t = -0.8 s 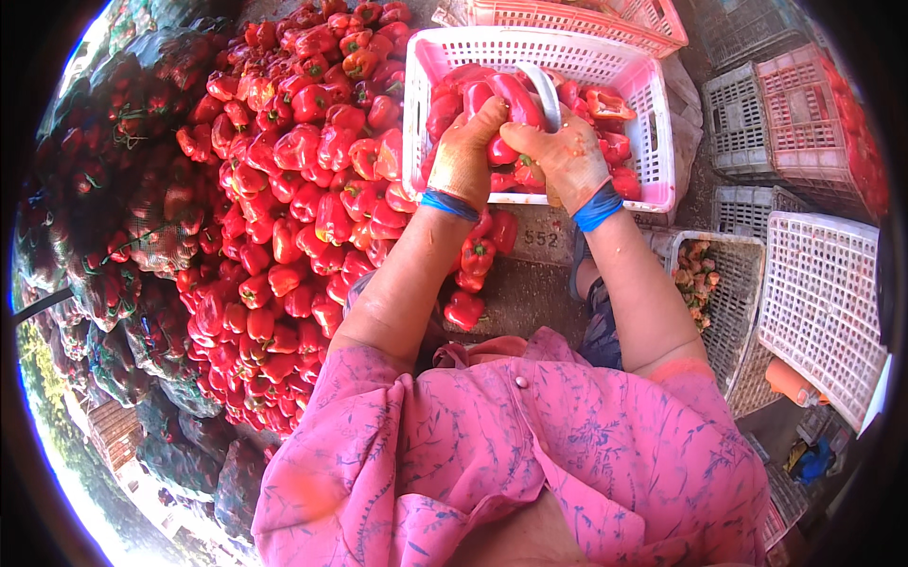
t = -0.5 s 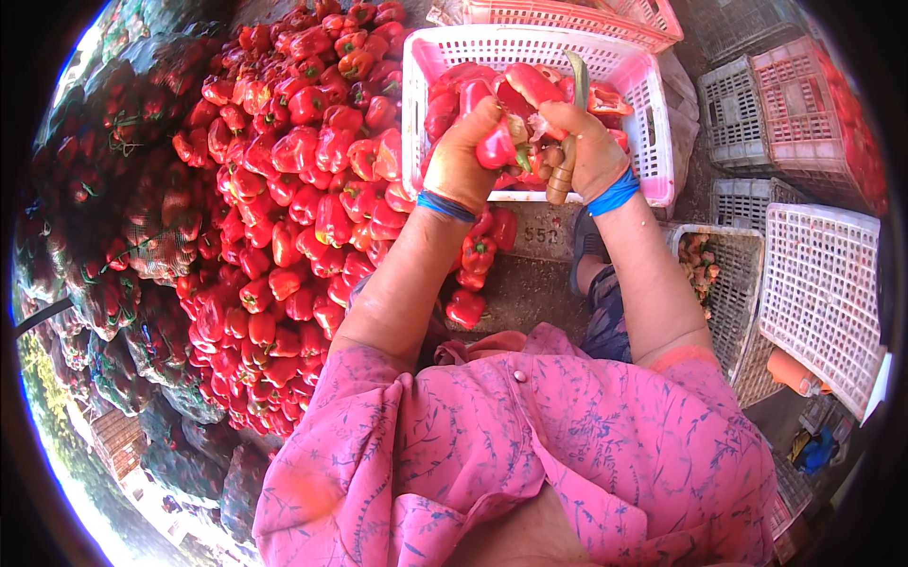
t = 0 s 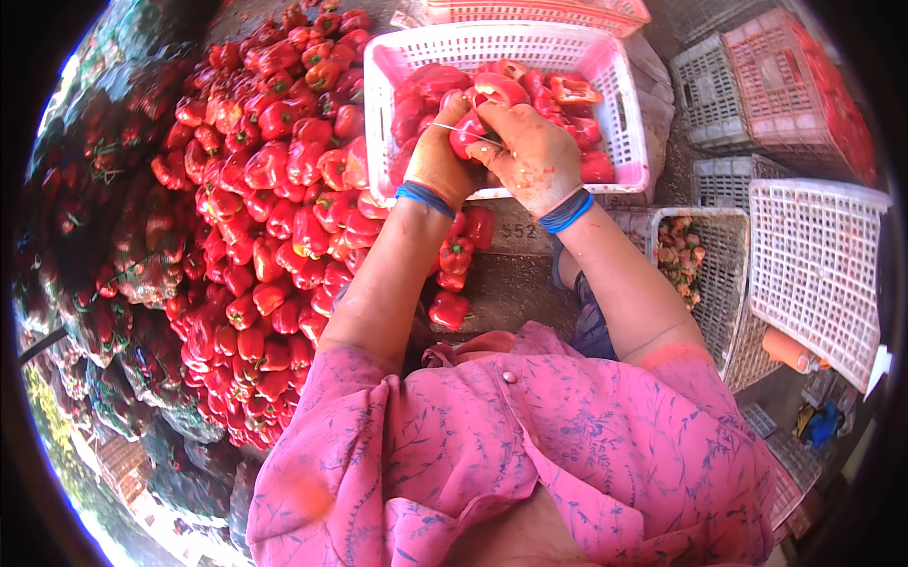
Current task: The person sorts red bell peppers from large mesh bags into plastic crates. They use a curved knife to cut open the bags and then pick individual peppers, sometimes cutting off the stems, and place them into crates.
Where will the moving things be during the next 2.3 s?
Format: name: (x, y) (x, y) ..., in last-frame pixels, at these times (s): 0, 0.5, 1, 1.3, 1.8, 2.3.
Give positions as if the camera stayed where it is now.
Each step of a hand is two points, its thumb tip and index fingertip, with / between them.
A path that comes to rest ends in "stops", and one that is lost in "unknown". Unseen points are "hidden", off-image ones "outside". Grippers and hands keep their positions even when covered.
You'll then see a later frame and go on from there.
curved knife with wooden handle: (485, 140) (550, 125) (752, 196) (742, 285) (727, 190) (535, 150)
red bell pepper: (470, 135) (506, 134) (584, 124) (589, 126) (585, 140) hidden
pepper core with green stem: (504, 128) (526, 114) (725, 163) (708, 265) hidden hidden
left hand: (451, 96)/(488, 98) (480, 96)/(513, 104) (578, 101)/(579, 117) (616, 143)/(585, 127) (397, 111)/(388, 98) (374, 160)/(362, 162)
right hand: (474, 152)/(481, 118) (525, 126)/(523, 117) (744, 174)/(740, 168) (739, 266)/(733, 270) (726, 154)/(716, 151) (516, 116)/(512, 124)

